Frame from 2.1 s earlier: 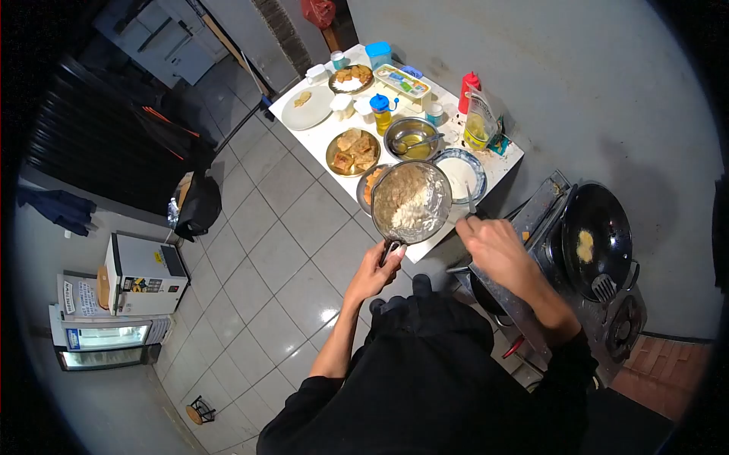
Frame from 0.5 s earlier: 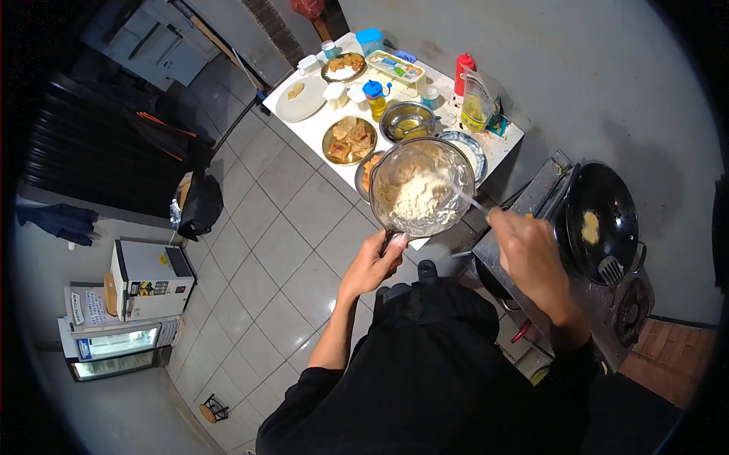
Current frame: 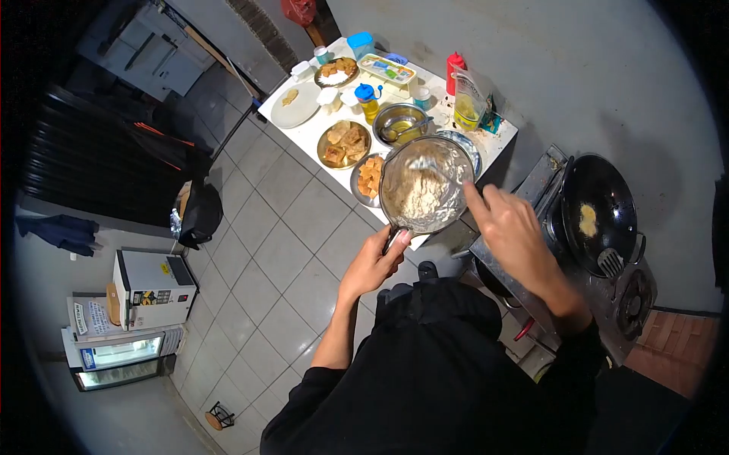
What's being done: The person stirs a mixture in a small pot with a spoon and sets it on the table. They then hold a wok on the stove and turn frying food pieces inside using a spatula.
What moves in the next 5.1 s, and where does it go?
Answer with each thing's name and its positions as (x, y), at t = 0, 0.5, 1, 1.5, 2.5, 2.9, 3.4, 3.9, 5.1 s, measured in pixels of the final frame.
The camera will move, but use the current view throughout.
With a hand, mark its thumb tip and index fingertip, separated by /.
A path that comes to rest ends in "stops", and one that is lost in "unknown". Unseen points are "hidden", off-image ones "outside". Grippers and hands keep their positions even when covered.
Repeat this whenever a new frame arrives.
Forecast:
small steel pot with handle: (426, 185) (420, 191) (423, 192) (434, 189) (468, 198) (455, 201) (427, 195) (440, 190) (446, 194)
metal spoon: (458, 185) (448, 193) (446, 217) (451, 210) (472, 225) (454, 220) (436, 216) (447, 217) (481, 201)
left hand: (409, 232)/(403, 249) (406, 241)/(397, 249) (407, 240)/(396, 250) (420, 237)/(410, 252) (441, 240)/(427, 251) (430, 247)/(419, 253) (408, 242)/(396, 252) (418, 236)/(407, 243) (431, 242)/(419, 254)
right hand: (487, 215)/(474, 185) (480, 238)/(473, 209) (468, 227)/(463, 232) (474, 238)/(475, 236) (493, 257)/(497, 262) (479, 246)/(482, 254) (460, 230)/(465, 232) (461, 236)/(459, 223) (499, 236)/(498, 223)

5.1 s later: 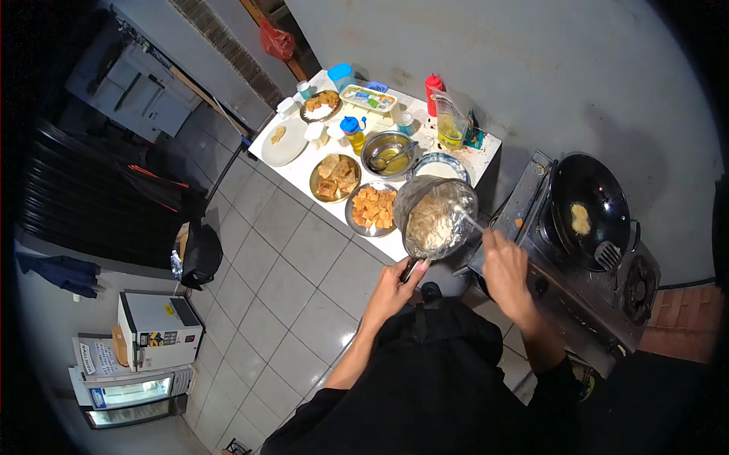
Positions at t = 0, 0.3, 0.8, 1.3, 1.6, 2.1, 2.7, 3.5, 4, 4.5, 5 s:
small steel pot with handle: (436, 217) (436, 219) (446, 222) (458, 219) (460, 221) (450, 225) (426, 238) (411, 242) (420, 223) (427, 223) (427, 223)
metal spoon: (470, 220) (455, 246) (474, 230) (486, 228) (470, 249) (463, 252) (437, 262) (429, 258) (421, 243) stops
left hand: (427, 265)/(418, 278) (425, 263)/(418, 274) (429, 265)/(421, 276) (442, 263)/(429, 271) (443, 263)/(431, 271) (437, 268)/(427, 275) (415, 272)/(410, 283) (402, 270)/(397, 279) (406, 252)/(399, 248) (467, 193)/(466, 186) (560, 170)/(552, 166)
right hand: (492, 250)/(489, 238) (472, 257)/(474, 263) (491, 255)/(491, 254) (502, 258)/(503, 252) (484, 261)/(481, 269) (478, 262)/(480, 270) (446, 266)/(452, 279) (430, 266)/(433, 272) (502, 270)/(505, 264) (611, 309)/(625, 300) (627, 307)/(630, 300)

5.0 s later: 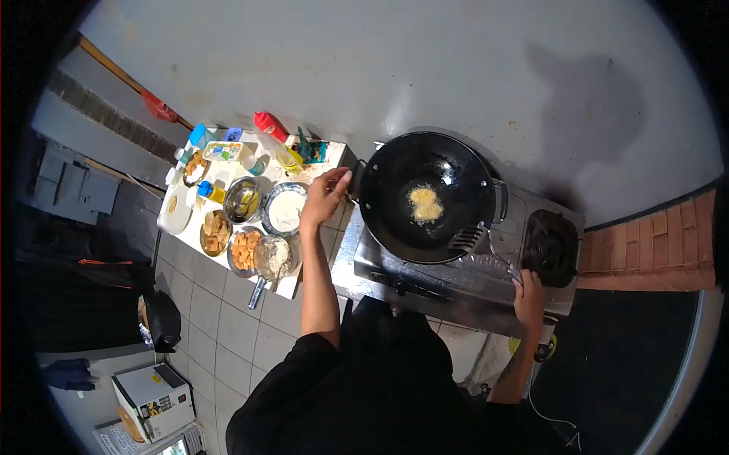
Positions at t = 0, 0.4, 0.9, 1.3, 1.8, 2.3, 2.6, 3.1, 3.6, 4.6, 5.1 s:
slotted metal spatula: (486, 246) (484, 213) (460, 190) (447, 216) (460, 206) (429, 201) (422, 189) (433, 203) (427, 208) (453, 206) (438, 212)
battered fritter piece: (423, 197) (423, 197) (423, 197) (411, 195) (420, 191) (395, 186) (390, 188) (399, 193) (406, 190) stops
battered fritter piece: (428, 212) (428, 212) (428, 212) (406, 213) (409, 206) (393, 207) (410, 208) (410, 208) (412, 211) (418, 210) (397, 208)
right hand: (516, 283)/(520, 274) (517, 244)/(520, 241) (476, 194)/(481, 192) (482, 215)/(480, 217) (479, 209)/(480, 209) (466, 200)/(463, 206) (455, 191)/(453, 198) (473, 202)/(468, 211) (465, 203)/(458, 219) (481, 208)/(483, 211) (475, 214)/(471, 218)

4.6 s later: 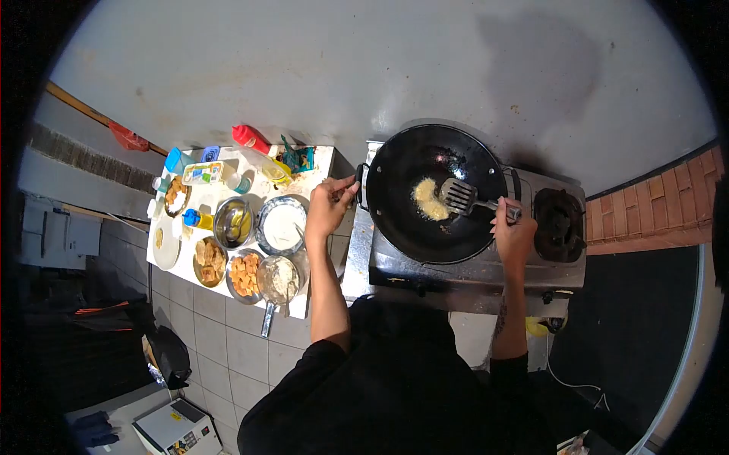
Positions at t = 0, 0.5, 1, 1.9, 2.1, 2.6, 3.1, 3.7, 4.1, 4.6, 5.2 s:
slotted metal spatula: (473, 201) (459, 210) (443, 204) (449, 222) (450, 222) (463, 221) (451, 226) (451, 226) (453, 225) (457, 234) (456, 229)
battered fritter piece: (434, 209) (411, 210) (404, 207) (419, 199) (421, 200) (437, 202) (435, 206) (434, 206) (435, 208) (434, 220) (431, 209)
right hand: (500, 199)/(500, 202) (495, 207)/(490, 211) (482, 206)/(479, 206) (488, 209)/(482, 225) (482, 215)/(484, 226) (492, 213)/(489, 224) (471, 226)/(470, 239) (475, 222)/(481, 238) (473, 222)/(480, 235) (487, 220)/(482, 234) (492, 224)/(483, 237)

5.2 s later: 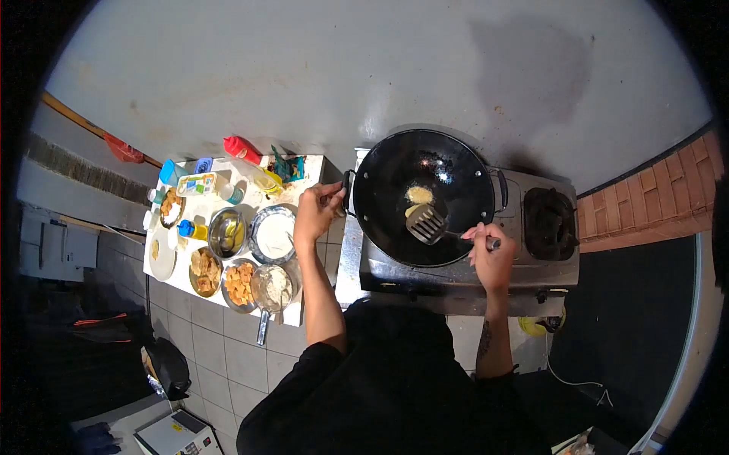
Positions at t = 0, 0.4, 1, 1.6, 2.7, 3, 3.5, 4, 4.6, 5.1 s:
slotted metal spatula: (441, 231) (440, 225) (423, 244) (448, 235) (448, 199) (445, 196) (442, 198) (446, 201) (424, 208) (454, 215)
battered fritter piece: (419, 195) (419, 195) (419, 195) (419, 195) (404, 196) (398, 193) (406, 206) (406, 206) (391, 211) (410, 203)
battered fritter piece: (415, 213) (412, 211) (397, 228) (414, 215) (414, 216) (414, 216) (414, 216) (422, 217) (412, 220) (422, 220)
right hand: (477, 225)/(469, 238) (460, 243)/(458, 240) (434, 308)/(437, 304) (473, 277)/(472, 274) (471, 198)/(467, 195) (472, 194)/(467, 191) (471, 204)/(468, 201) (459, 197)/(459, 197) (442, 208)/(442, 207) (478, 215)/(475, 214)

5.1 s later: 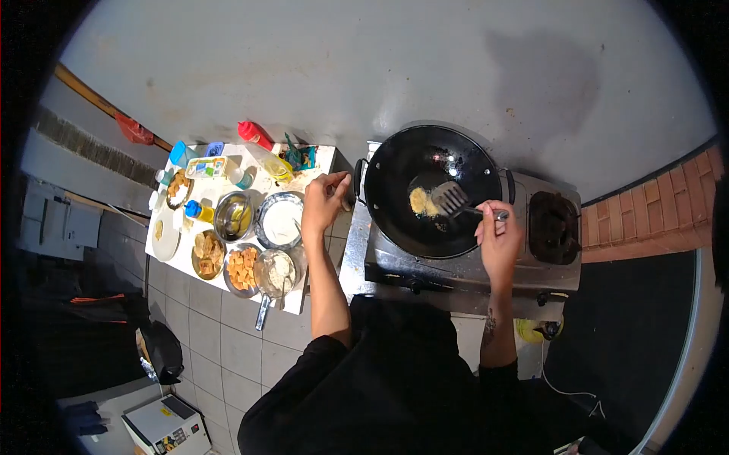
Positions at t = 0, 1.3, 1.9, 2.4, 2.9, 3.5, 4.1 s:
slotted metal spatula: (464, 206) (448, 203) (454, 199) (484, 205) (463, 202) (459, 198) (463, 203)
battered fritter piece: (433, 207) (434, 201) (439, 194) (440, 195) (433, 192) (430, 195) (444, 200)
right hand: (487, 208)/(484, 207) (470, 197)/(470, 200) (472, 205)/(473, 202) (494, 205)/(497, 202) (479, 196)/(481, 196) stops

